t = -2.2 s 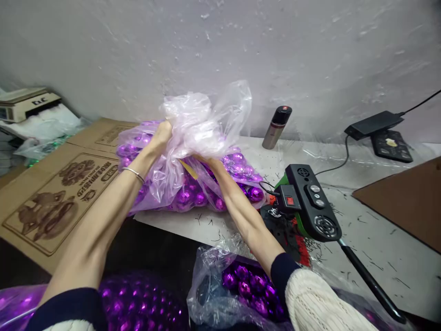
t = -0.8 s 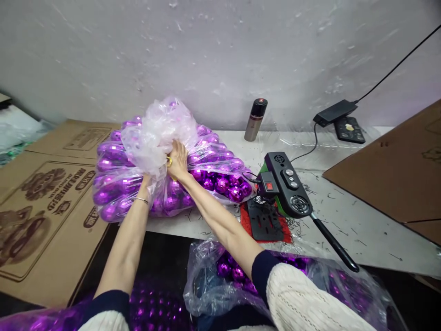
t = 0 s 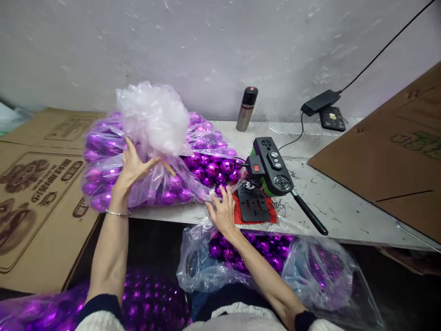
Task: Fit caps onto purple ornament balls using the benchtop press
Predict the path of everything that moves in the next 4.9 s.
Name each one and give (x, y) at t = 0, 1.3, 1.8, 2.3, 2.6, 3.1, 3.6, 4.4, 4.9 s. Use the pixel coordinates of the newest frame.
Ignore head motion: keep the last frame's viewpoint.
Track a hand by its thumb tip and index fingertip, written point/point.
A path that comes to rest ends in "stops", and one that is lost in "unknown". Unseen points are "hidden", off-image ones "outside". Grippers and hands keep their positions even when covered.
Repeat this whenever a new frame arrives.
black press lever handle: (310, 213) (310, 213) (310, 213) (310, 213) (310, 213) (301, 221) (293, 221) (311, 213) (303, 220)
purple ornament ball: hidden (227, 205) (245, 200) (253, 200) (253, 199) (253, 200) (254, 199) (253, 204) hidden
left hand: (159, 157)/(126, 136) (222, 204)/(225, 201) (250, 205)/(239, 193) (258, 207)/(248, 191) (259, 206)/(248, 191) (259, 208)/(249, 192) (260, 209)/(250, 192) (259, 214)/(249, 196) (257, 250)/(254, 236)
right hand: (207, 202)/(208, 197) (246, 265)/(237, 258) (254, 271)/(246, 265) (261, 260)/(252, 253) (309, 234)/(335, 221) (292, 212)/(283, 217) (287, 218)/(279, 221) (300, 201)/(292, 214) (293, 207)/(287, 219)

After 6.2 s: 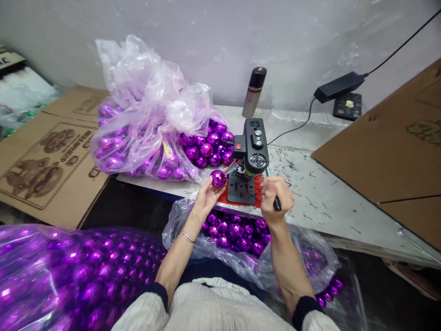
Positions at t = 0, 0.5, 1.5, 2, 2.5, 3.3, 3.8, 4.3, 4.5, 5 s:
black press lever handle: (274, 196) (274, 195) (268, 205) (259, 203) (277, 194) (272, 196) (271, 197) (271, 199) (271, 199) (272, 203)
purple ornament ball: (218, 179) (238, 182) (243, 183) (243, 184) (237, 203) hidden hidden hidden hidden hidden
purple ornament ball: hidden hidden hidden hidden hidden (215, 157) (221, 181) (237, 179) (239, 180) (244, 184)
left hand: (212, 176)/(219, 177) (243, 187)/(235, 175) (248, 192)/(241, 175) (248, 191)/(241, 176) (240, 212)/(234, 193) (220, 164)/(216, 152) (221, 182)/(221, 175) (240, 183)/(233, 172) (244, 187)/(235, 173) (248, 193)/(241, 176)
right hand: (269, 184)/(261, 195) (269, 183)/(260, 191) (262, 194)/(256, 198) (258, 196)/(254, 200) (273, 180)/(264, 192) (269, 184)/(261, 195) stops

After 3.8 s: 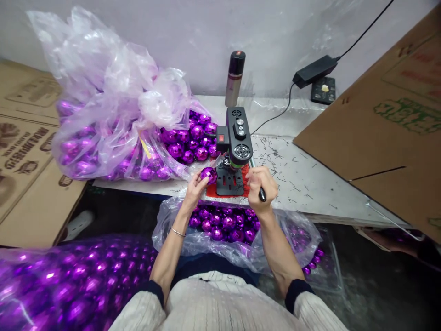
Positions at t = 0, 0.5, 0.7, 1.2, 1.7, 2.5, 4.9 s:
purple ornament ball: (209, 176) (224, 172) (227, 173) (232, 176) (232, 177) (232, 176) hidden
left hand: (208, 178)/(208, 169) (228, 176)/(220, 166) (232, 179)/(223, 166) (237, 185)/(229, 169) stops
right hand: (254, 176)/(247, 186) (253, 177)/(246, 185) (253, 177)/(246, 186) (253, 179)/(246, 187) (251, 186)/(244, 191) (254, 178)/(246, 188) (228, 248)/(230, 258)

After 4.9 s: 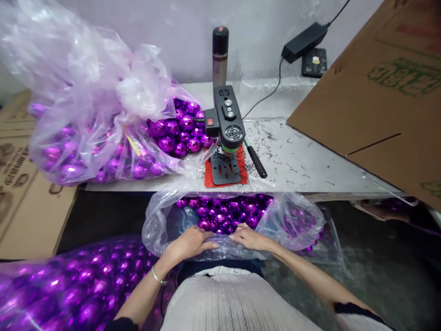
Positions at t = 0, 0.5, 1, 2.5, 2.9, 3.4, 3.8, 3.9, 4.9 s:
black press lever handle: (257, 162) (257, 162) (257, 162) (257, 162) (256, 170) (250, 177) (253, 175) (257, 171) (253, 174)
purple ornament ball: hidden (193, 141) (189, 144) (225, 164) (226, 164) (226, 165) (226, 165) (226, 166) hidden
right hand: (230, 235)/(233, 244) (228, 222)/(224, 217) (223, 222)/(218, 218) (247, 194)/(245, 182) (244, 166)/(239, 170) (246, 176)/(240, 180) (247, 168)/(241, 176) (249, 164)/(242, 174) (246, 166)/(241, 177)

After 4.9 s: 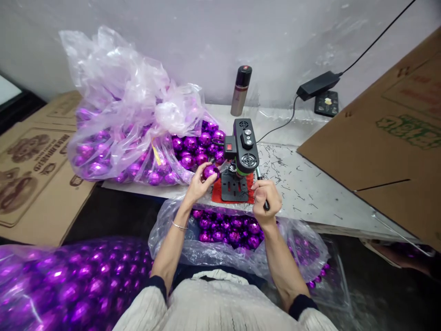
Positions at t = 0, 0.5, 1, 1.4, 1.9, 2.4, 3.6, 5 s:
purple ornament ball: (210, 173) (228, 186) (233, 182) (227, 179) (232, 180) (237, 182) (234, 181) hidden
left hand: (216, 175)/(212, 164) (235, 192)/(227, 178) (238, 189)/(232, 175) (231, 186)/(225, 172) (236, 188)/(230, 173) (242, 190)/(235, 174) (239, 189)/(231, 172) (215, 160)/(208, 148)
right hand: (258, 189)/(252, 198) (259, 189)/(252, 197) (258, 189)/(252, 196) (258, 190)/(251, 196) (258, 190)/(251, 196) (257, 191)/(250, 196) (263, 183)/(251, 189) (262, 184)/(253, 193)

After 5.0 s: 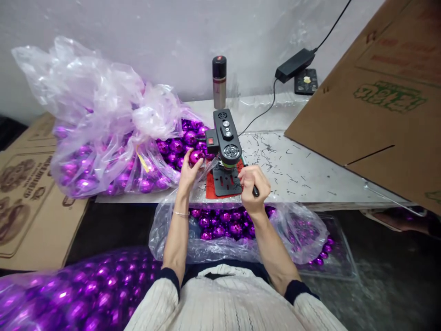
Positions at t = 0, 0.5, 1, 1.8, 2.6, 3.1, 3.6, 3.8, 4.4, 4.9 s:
purple ornament ball: (196, 158) (220, 179) (224, 175) (226, 175) (225, 176) (218, 216) hidden hidden hidden hidden
purple ornament ball: hidden hidden hidden hidden hidden hidden (194, 159) (214, 172) (227, 176) (227, 177)
left hand: (203, 158)/(195, 147) (227, 183)/(217, 172) (228, 183)/(222, 169) (233, 183)/(225, 169) (234, 181)/(224, 168) (199, 175)/(192, 163) (201, 160)/(192, 153) (213, 173)/(210, 167) (233, 180)/(224, 168) (233, 181)/(224, 169)
right hand: (247, 174)/(240, 185) (247, 173)/(240, 184) (246, 175)/(240, 184) (244, 185)/(239, 191) (245, 184)/(238, 191) (246, 179)/(240, 189) (246, 177)/(240, 187) (248, 169)/(243, 182) (247, 175)/(240, 183) (244, 186)/(239, 190)

